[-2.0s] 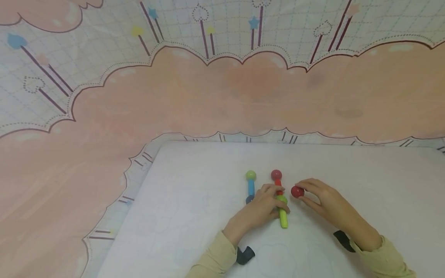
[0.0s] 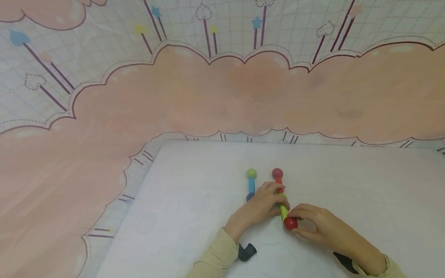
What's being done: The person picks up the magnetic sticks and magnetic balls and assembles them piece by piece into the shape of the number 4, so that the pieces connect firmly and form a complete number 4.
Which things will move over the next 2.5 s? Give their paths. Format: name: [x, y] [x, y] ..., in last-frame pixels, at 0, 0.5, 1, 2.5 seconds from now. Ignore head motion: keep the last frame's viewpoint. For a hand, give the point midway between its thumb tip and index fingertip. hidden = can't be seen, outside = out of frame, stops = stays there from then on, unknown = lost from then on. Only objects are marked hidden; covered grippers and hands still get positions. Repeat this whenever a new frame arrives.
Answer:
red magnetic ball: [291, 223] [290, 230] stops

